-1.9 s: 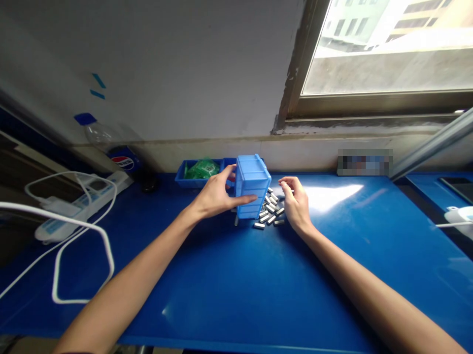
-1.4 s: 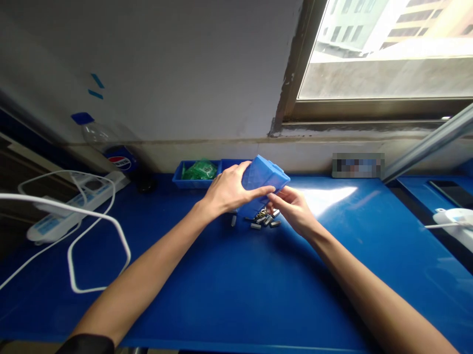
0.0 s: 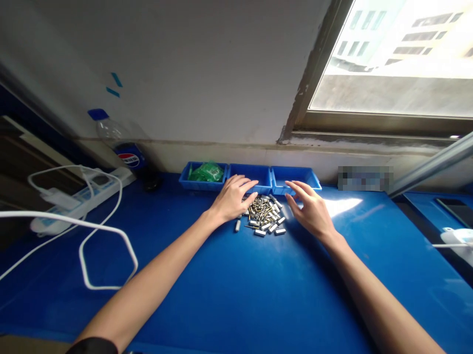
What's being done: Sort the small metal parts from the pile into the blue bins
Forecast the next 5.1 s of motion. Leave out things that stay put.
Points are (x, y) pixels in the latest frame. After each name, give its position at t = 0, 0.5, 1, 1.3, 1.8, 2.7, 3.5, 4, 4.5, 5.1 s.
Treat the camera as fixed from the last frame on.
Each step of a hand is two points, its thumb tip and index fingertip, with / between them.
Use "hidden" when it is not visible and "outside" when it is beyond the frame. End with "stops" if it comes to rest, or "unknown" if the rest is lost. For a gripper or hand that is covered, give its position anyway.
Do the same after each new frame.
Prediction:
blue plastic bin: (203, 176) (203, 176) (196, 170) (207, 185) (250, 178) (235, 189) (187, 182) (193, 166) (203, 178) (204, 177)
left hand: (256, 193)/(258, 183) (211, 193)/(215, 196) (207, 193)/(205, 198) (209, 195)/(210, 175) (260, 207)/(241, 151) (248, 195)/(234, 159) (184, 168)/(188, 162) (217, 201)/(220, 193) (220, 206)/(222, 200) (219, 199)/(220, 194)
right hand: (288, 196)/(285, 183) (229, 189)/(225, 185) (205, 184)/(209, 184) (210, 206)/(217, 187) (277, 193)/(260, 182) (287, 207)/(274, 205) (193, 209)/(200, 203) (217, 176)/(217, 175) (219, 184)/(220, 182) (255, 175)/(253, 171)

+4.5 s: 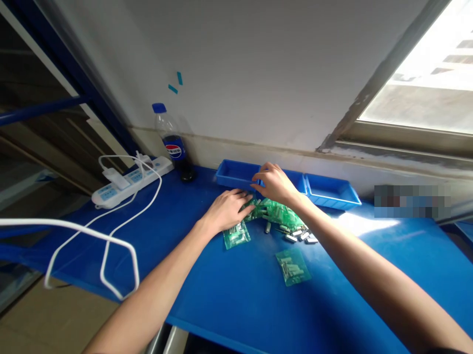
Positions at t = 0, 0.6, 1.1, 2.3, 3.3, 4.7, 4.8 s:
green bag of metal parts: (293, 265) (293, 265) (293, 265) (293, 265) (294, 229) hidden hidden
left hand: (253, 205)/(253, 199) (252, 198)/(252, 193) (261, 197)/(266, 187) (270, 188)/(275, 185) (270, 194)/(274, 193) (272, 203)/(276, 200) (272, 204)/(277, 201)
right hand: (252, 183)/(252, 181) (292, 179)/(289, 175) (333, 206)/(327, 205) (301, 202)/(286, 193) (288, 234)/(294, 231) (312, 213)/(322, 233) (312, 214)/(322, 234)

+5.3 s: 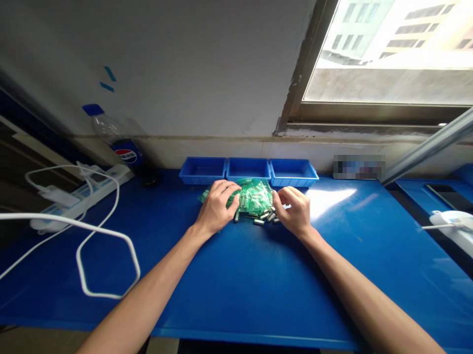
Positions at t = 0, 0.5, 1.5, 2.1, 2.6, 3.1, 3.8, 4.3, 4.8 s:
green bag of metal parts: hidden (251, 199) (255, 200) (202, 171) (202, 171) (202, 171) hidden hidden hidden
green bag of metal parts: hidden hidden hidden hidden hidden (252, 190) (204, 171) stops
green bag of metal parts: hidden hidden hidden hidden hidden hidden hidden (273, 178) (255, 188)
left hand: (238, 196)/(243, 191) (253, 211)/(255, 193) (255, 199)/(252, 208) (230, 179)/(234, 187) (245, 192)/(248, 182) (247, 189)/(243, 181) (210, 167)/(221, 177) (251, 194)/(253, 188) (253, 195)/(251, 200)
right hand: (274, 194)/(280, 206) (265, 196)/(279, 203) (263, 197)/(264, 195) (272, 190)/(270, 189) (272, 189)/(268, 188) (264, 195)/(269, 187) (271, 191)/(270, 192) (280, 185)/(282, 177) (265, 196)/(269, 190)

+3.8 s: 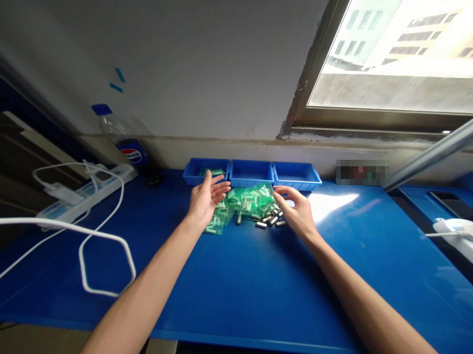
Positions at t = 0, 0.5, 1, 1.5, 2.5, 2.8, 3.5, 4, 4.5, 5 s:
green bag of metal parts: hidden (278, 181) (260, 191) (210, 172) (210, 172) (210, 172) hidden hidden hidden hidden
green bag of metal parts: hidden hidden hidden hidden (255, 201) (257, 195) (211, 171) (211, 171) (211, 171) hidden
green bag of metal parts: hidden hidden hidden hidden hidden hidden hidden (260, 196) (244, 177) (207, 172)
left hand: (214, 168)/(225, 178) (255, 196)/(256, 190) (257, 197)/(255, 202) (217, 169)/(221, 175) (254, 194)/(252, 195) (256, 199)/(251, 207) (233, 177)/(239, 189) (257, 200)/(253, 202) (240, 183)/(237, 189) (222, 172)/(226, 180)
right hand: (275, 194)/(273, 194) (284, 188)/(285, 181) (270, 199)/(273, 193) (268, 198)/(265, 197) (261, 203)/(260, 202) (266, 198)/(264, 196) (266, 198)/(265, 196) (270, 198)/(274, 193) (270, 195)/(269, 194) (268, 198)/(271, 195)

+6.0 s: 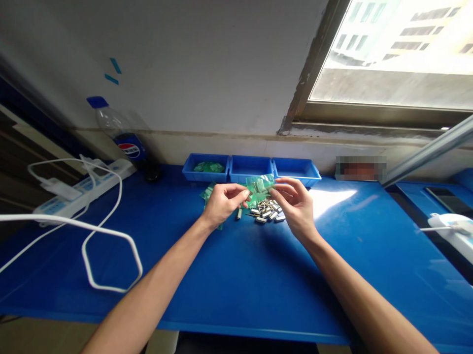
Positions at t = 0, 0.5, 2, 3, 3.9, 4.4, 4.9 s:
green bag of metal parts: (259, 188) (208, 168) hidden hidden hidden hidden hidden
green bag of metal parts: hidden hidden hidden (251, 191) (209, 167) stops
green bag of metal parts: hidden hidden hidden hidden (237, 195) (240, 184) (255, 195)
left hand: (253, 192)/(250, 197) (211, 169)/(212, 173) (220, 171)/(223, 175) (251, 188)/(246, 178) (241, 193)/(237, 181) (238, 182)/(240, 178) (246, 186)/(246, 186)
right hand: (271, 193)/(276, 183) (264, 197)/(264, 188) (254, 204)/(254, 193) (260, 196)/(260, 186) (266, 193)/(265, 193) (265, 193)/(264, 191) (261, 198)/(259, 192)

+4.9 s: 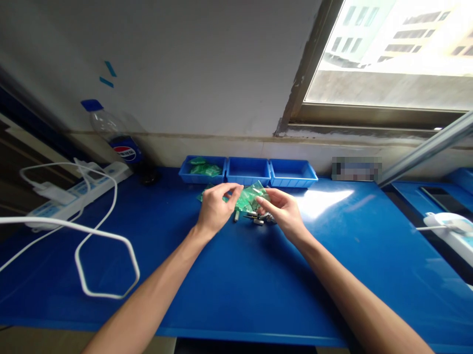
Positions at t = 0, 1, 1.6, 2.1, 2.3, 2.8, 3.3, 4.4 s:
green bag of metal parts: (251, 197) (243, 188) (205, 166) (205, 166) (205, 166) hidden hidden hidden
green bag of metal parts: hidden hidden (242, 199) (247, 192) (248, 193) (205, 167) stops
green bag of metal parts: hidden hidden hidden hidden hidden (216, 200) (221, 200) (246, 199)
left hand: (243, 188)/(243, 187) (244, 188)/(239, 193) (247, 207)/(244, 192) (245, 186)/(245, 188) (249, 190)/(248, 189) (213, 171)/(207, 173) (227, 195)/(229, 186) (252, 194)/(244, 184)

